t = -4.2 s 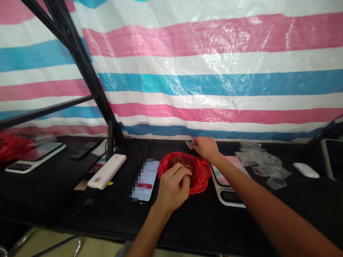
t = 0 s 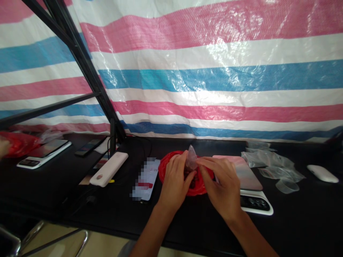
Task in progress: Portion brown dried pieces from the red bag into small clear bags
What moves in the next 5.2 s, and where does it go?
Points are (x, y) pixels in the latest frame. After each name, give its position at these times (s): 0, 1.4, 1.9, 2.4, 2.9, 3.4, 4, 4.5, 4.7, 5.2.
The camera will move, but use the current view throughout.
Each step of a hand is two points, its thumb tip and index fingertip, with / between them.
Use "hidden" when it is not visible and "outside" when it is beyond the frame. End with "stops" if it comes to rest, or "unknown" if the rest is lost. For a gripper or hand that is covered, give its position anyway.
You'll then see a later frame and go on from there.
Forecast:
small clear zip bag: (191, 158) (233, 144) (242, 143) stops
small clear zip bag: (252, 159) (252, 159) (252, 159) (252, 159) (255, 160) (259, 152) (208, 199) (165, 177) (163, 175) (172, 172)
small clear plastic cup: (287, 186) (287, 186) (287, 186) (287, 186) (287, 186) (287, 186) (287, 186) (302, 185) (262, 172) hidden
left hand: (192, 170)/(188, 152) (184, 167)/(185, 154) (171, 171)/(171, 162) (168, 164)/(172, 162) (196, 193)/(207, 193) (209, 198)/(217, 191) (198, 194)/(206, 175) (167, 176)/(157, 159) (170, 174)/(159, 158) (176, 181)/(168, 157)
right hand: (202, 166)/(195, 164) (249, 145)/(246, 142) (216, 166)/(217, 154) (218, 157)/(209, 151) (265, 156)/(258, 150) (267, 167)/(260, 161) (262, 197)/(252, 188) (288, 182)/(297, 173) (255, 182)/(269, 160) (207, 171)/(195, 169)

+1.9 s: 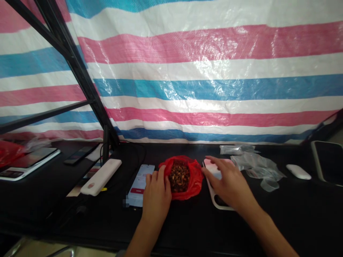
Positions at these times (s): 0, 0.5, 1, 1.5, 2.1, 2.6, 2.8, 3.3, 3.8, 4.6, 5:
small clear zip bag: (241, 162) (241, 162) (241, 162) (240, 154) (197, 199) (158, 181) (157, 180) (166, 177) (162, 177) (161, 172) (167, 174)
small clear plastic cup: (270, 185) (270, 185) (270, 185) (270, 185) (270, 185) (279, 182) (243, 171) hidden hidden (178, 175) (185, 163)
left hand: (164, 176)/(165, 167) (161, 169)/(166, 167) (188, 195)/(197, 194) (199, 199)/(206, 192) (189, 196)/(195, 177) (160, 181)/(151, 164) (163, 179)/(153, 163) (170, 185)/(162, 162) (167, 179)/(164, 166) (171, 171)/(161, 159) (169, 174)/(167, 163)
right hand: (206, 169)/(207, 158) (207, 160)/(199, 155) (249, 158)/(243, 153) (248, 167)/(242, 162) (243, 194)/(234, 186) (268, 181)/(276, 172) (238, 181)/(248, 161) (198, 174)/(187, 172) (188, 176)/(177, 167) (183, 179)/(173, 166) (187, 168)/(182, 156)

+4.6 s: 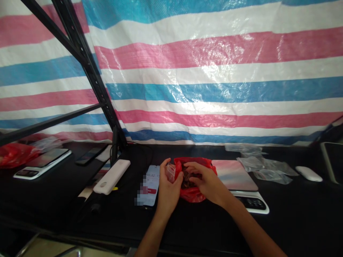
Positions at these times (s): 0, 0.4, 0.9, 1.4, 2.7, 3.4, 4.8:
small clear zip bag: (170, 172) (176, 174) (180, 178) (175, 178) (171, 184) (174, 182) (174, 176)
small clear plastic cup: (187, 176) (194, 164) (183, 173) (184, 161) (189, 178) (186, 173) hidden
left hand: (181, 171)/(170, 159) (179, 174)/(176, 163) (182, 177)/(181, 169) (180, 175)/(176, 170) (180, 185)/(176, 179) (179, 178)/(179, 178) (180, 180)/(174, 165)
right hand: (192, 179)/(182, 166) (197, 168)/(191, 157) (189, 177)/(171, 169) (194, 168)/(180, 163) (197, 182)/(183, 172) (190, 177)/(183, 161) (202, 176)/(190, 165)

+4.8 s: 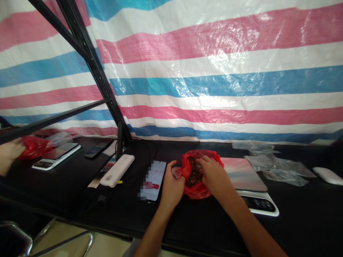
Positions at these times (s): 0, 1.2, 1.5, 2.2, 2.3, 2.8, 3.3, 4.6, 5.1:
small clear zip bag: (176, 173) (174, 168) (179, 170) (173, 172) (172, 172) (179, 179) (169, 172) (177, 173) (177, 173)
small clear plastic cup: hidden (194, 163) (184, 168) (179, 168) (187, 162) (195, 172) (194, 165) (183, 169) (191, 170)
left hand: (183, 177)/(177, 161) (180, 165)/(174, 156) (183, 173)/(178, 157) (183, 171)/(176, 161) (181, 167)/(172, 159) (184, 177)/(181, 168) (177, 168)/(171, 163) (184, 173)/(176, 162) (179, 170)/(172, 155)
right hand: (206, 173)/(194, 162) (199, 167)/(194, 158) (190, 172)/(178, 163) (187, 170)/(172, 161) (190, 165)/(181, 156) (199, 173)/(191, 166) (198, 167)/(193, 159) (189, 170)/(180, 164) (186, 176)/(181, 172)

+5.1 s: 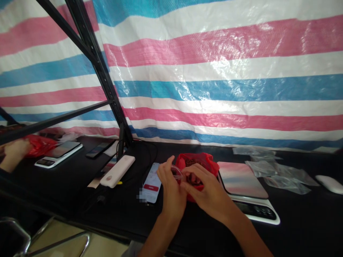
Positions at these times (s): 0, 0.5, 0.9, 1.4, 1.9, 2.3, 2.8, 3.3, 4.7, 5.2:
small clear zip bag: (177, 176) (235, 171) (242, 179) (242, 179) (240, 178) (241, 166) (202, 177) (216, 167) (241, 174) (241, 174)
small clear plastic cup: (191, 173) (198, 174) stops
left hand: (180, 173)/(173, 157) (210, 202)/(221, 200) (209, 205)/(221, 204) (202, 203)/(211, 208) (202, 205)/(213, 214) (200, 207)/(211, 213) (197, 210)/(209, 213) (189, 203)/(197, 202) unknown
right hand: (186, 179)/(182, 174) (238, 158)/(235, 161) (256, 159)/(251, 161) (278, 161)/(268, 162) (244, 168)/(243, 163) (237, 168)/(238, 159) (208, 180)/(195, 171) (218, 170)/(218, 161) (275, 170)/(268, 165) (275, 171)/(268, 165)

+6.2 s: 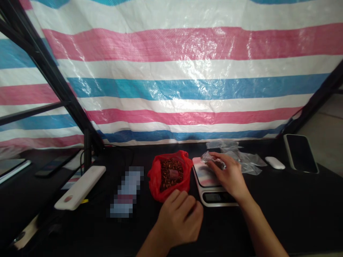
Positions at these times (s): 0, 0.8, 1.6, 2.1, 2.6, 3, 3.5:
small clear zip bag: (212, 160) (174, 158) (209, 169) (209, 169) (212, 168) (182, 181) (175, 187)
left hand: (194, 208)/(201, 208) (185, 222)/(192, 227) (190, 220)/(200, 223) (193, 214)/(202, 216) (190, 209)/(199, 214) (176, 184)/(176, 172) (165, 180)/(173, 174)
right hand: (208, 160)/(209, 154) (175, 157)/(167, 156) (224, 158)/(220, 157) (220, 161)/(215, 157) (209, 165)/(209, 159) (186, 182)/(189, 183) (183, 177)/(182, 181)

